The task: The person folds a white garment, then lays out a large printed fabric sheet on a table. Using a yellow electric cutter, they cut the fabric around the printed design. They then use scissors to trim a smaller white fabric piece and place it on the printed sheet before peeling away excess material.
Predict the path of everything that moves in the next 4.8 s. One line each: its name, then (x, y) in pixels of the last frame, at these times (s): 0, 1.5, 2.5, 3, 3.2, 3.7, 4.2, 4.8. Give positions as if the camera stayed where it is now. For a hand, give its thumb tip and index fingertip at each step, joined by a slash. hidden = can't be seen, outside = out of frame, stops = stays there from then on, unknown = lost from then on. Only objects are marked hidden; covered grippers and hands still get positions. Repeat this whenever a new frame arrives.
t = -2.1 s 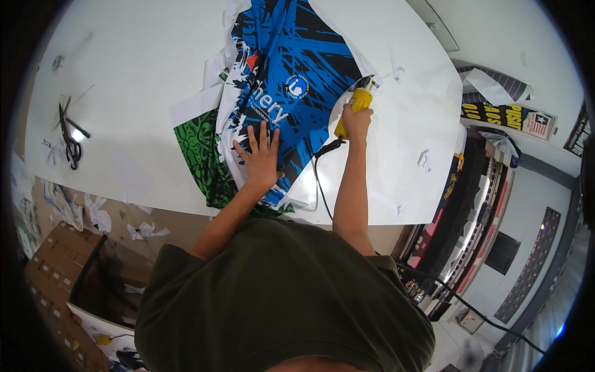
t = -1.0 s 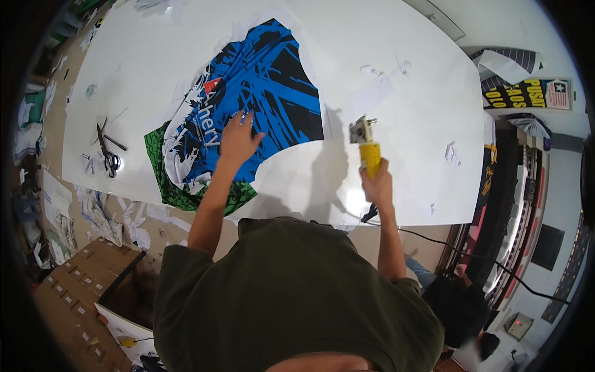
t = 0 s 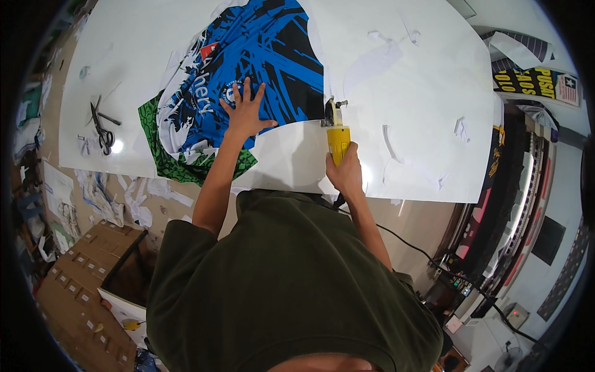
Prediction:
blue, white and green printed jersey panel: (231, 88) hidden (231, 94) (231, 94) (231, 94) (231, 95) (294, 83) (295, 61)
yellow electric rotary cutter: (338, 140) (339, 138) (338, 66) (333, 43) (330, 33) outside (429, 47) (448, 107)
right hand: (331, 156)/(347, 149) (333, 154)/(349, 145) (334, 82)/(349, 75) (329, 57)/(344, 50) (326, 45)/(341, 38) (322, 4)/outside (421, 50)/(428, 53) (443, 112)/(448, 112)

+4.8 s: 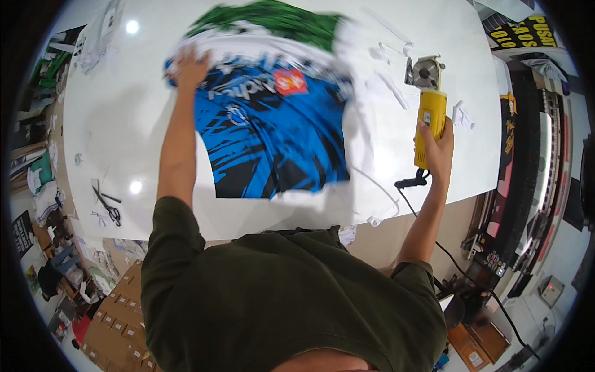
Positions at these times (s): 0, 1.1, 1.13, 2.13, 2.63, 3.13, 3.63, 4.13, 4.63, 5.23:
blue, white and green printed jersey panel: (268, 91) (172, 134) (173, 134) (175, 135) (175, 135) (175, 135) (175, 135) (175, 135) (175, 135) (169, 152)
yellow electric rotary cutter: (430, 116) (330, 192) (329, 191) (307, 161) (290, 146) (273, 132) (261, 118) (255, 101) (272, 92) (261, 140)
left hand: (219, 53)/(203, 45) (230, 193)/(199, 167) (231, 194)/(201, 167) (232, 195)/(202, 165) (233, 195)/(203, 165) (235, 196)/(205, 166) (236, 197)/(206, 168) (239, 199)/(209, 168) (229, 208)/(199, 175) (217, 211)/(189, 178)
right hand: (422, 126)/(433, 121) (332, 209)/(343, 189) (332, 210)/(343, 190) (312, 179)/(322, 159) (296, 163)/(307, 146) (274, 150)/(289, 134) (258, 136)/(276, 122) (249, 117)/(270, 106) (264, 108)/(287, 93) (261, 157)/(276, 144)

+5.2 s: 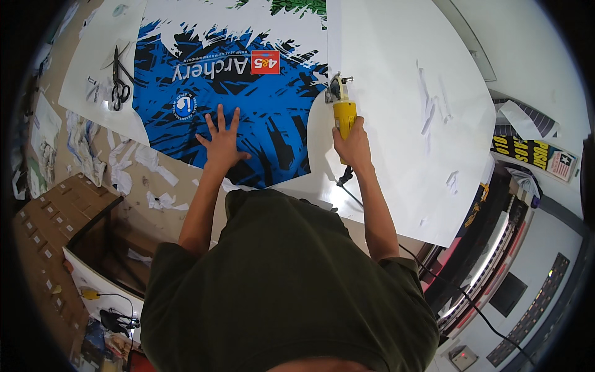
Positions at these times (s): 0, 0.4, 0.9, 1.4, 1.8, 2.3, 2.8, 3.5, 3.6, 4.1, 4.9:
yellow electric rotary cutter: (344, 116) (343, 106) (344, 70) (344, 33) (343, 11) outside outside (410, 159) (412, 168) (427, 172) (431, 175)
long white fabric offcut: (325, 130) (325, 130) (325, 130) (325, 130) (325, 130) (325, 130) (325, 130) (348, 118) (351, 133) (382, 146) (381, 149)
right hand: (338, 130)/(353, 127) (337, 121)/(352, 118) (338, 83)/(354, 79) (336, 44)/(354, 42) (337, 21)/(353, 19) outside outside (408, 159)/(408, 160) (411, 168)/(408, 169) (431, 169)/(425, 168) (400, 145)/(407, 140)

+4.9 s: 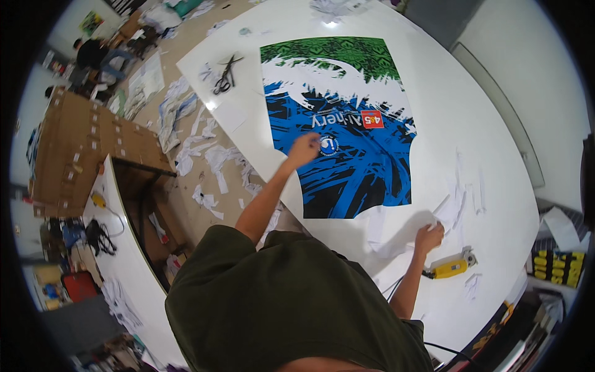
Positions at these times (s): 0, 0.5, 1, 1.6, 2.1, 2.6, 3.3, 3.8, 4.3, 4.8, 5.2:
blue, white and green printed jersey panel: (339, 119) (337, 115) (352, 92) (348, 67) (340, 126) (352, 117) (360, 118) (367, 118) (365, 119) (363, 121) (367, 117)
long white fabric offcut: (414, 232) (453, 217) stops
left hand: (320, 143)/(319, 137) (263, 76)/(271, 66) (289, 32)/(286, 35) (231, 30)/(231, 26) (229, 97)/(234, 94) (256, 64)/(256, 66) (313, 38)/(310, 42) (329, 34)/(324, 35) (331, 33)/(327, 34) (329, 35)/(325, 36) (318, 55)/(319, 46)
right hand: (429, 225)/(438, 222) (330, 224)/(331, 218) (446, 175)/(440, 178) (464, 228)/(467, 225) (380, 243)/(386, 233) (414, 213)/(416, 210) (446, 162)/(446, 168) (452, 162)/(452, 168) (454, 161)/(454, 167) (455, 160)/(455, 166) (427, 173)/(432, 171)

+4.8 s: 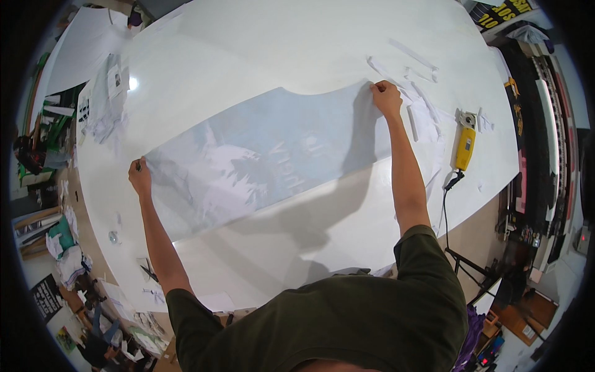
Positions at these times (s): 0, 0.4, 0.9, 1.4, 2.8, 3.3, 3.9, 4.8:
black marker pen: hidden hidden (172, 290) (172, 290) (410, 233) (409, 230) (399, 232) (427, 203)
small white curved template: (153, 273) (153, 273) (153, 273) (152, 259) (366, 269) (394, 263) (382, 262) (399, 186)
left hand: (142, 158)/(142, 161) (168, 193)/(156, 189) (157, 230)/(146, 234) (142, 251)/(138, 254) (405, 249)/(392, 246) (414, 230)/(415, 224) (405, 231)/(406, 228) (415, 203)/(399, 175)
right hand: (372, 86)/(376, 87) (371, 137)/(373, 129) (348, 139)/(350, 133) (185, 271)/(180, 268) (428, 215)/(423, 218) (426, 242)/(428, 235) (419, 232)/(418, 223) (409, 194)/(415, 189)

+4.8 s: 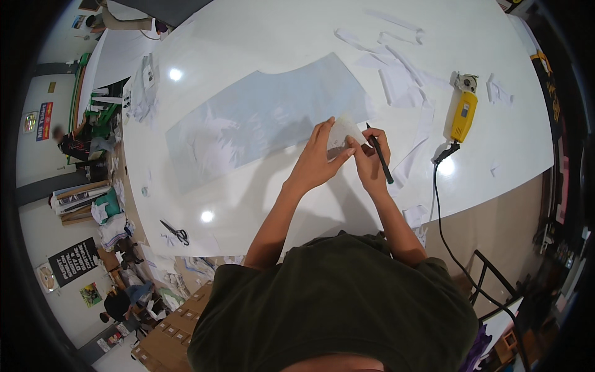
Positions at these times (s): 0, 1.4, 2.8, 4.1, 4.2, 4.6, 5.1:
black marker pen: (379, 153) (384, 119) (381, 119) (355, 109) (348, 109) (341, 111) (357, 91)
small white curved template: (344, 133) (361, 105) (363, 104) (330, 110) stops
left hand: (351, 148)/(330, 117) (351, 129)/(349, 102) (352, 126)/(350, 102) (366, 148)/(360, 130) (367, 149)/(361, 132) (368, 151)/(362, 134) (366, 144)/(359, 123)
right hand: (350, 139)/(361, 135) (373, 114)/(379, 102) (368, 118)/(376, 101) (339, 115)/(341, 120) (334, 119)/(338, 124) (330, 120)/(339, 124) (344, 97)/(349, 102)

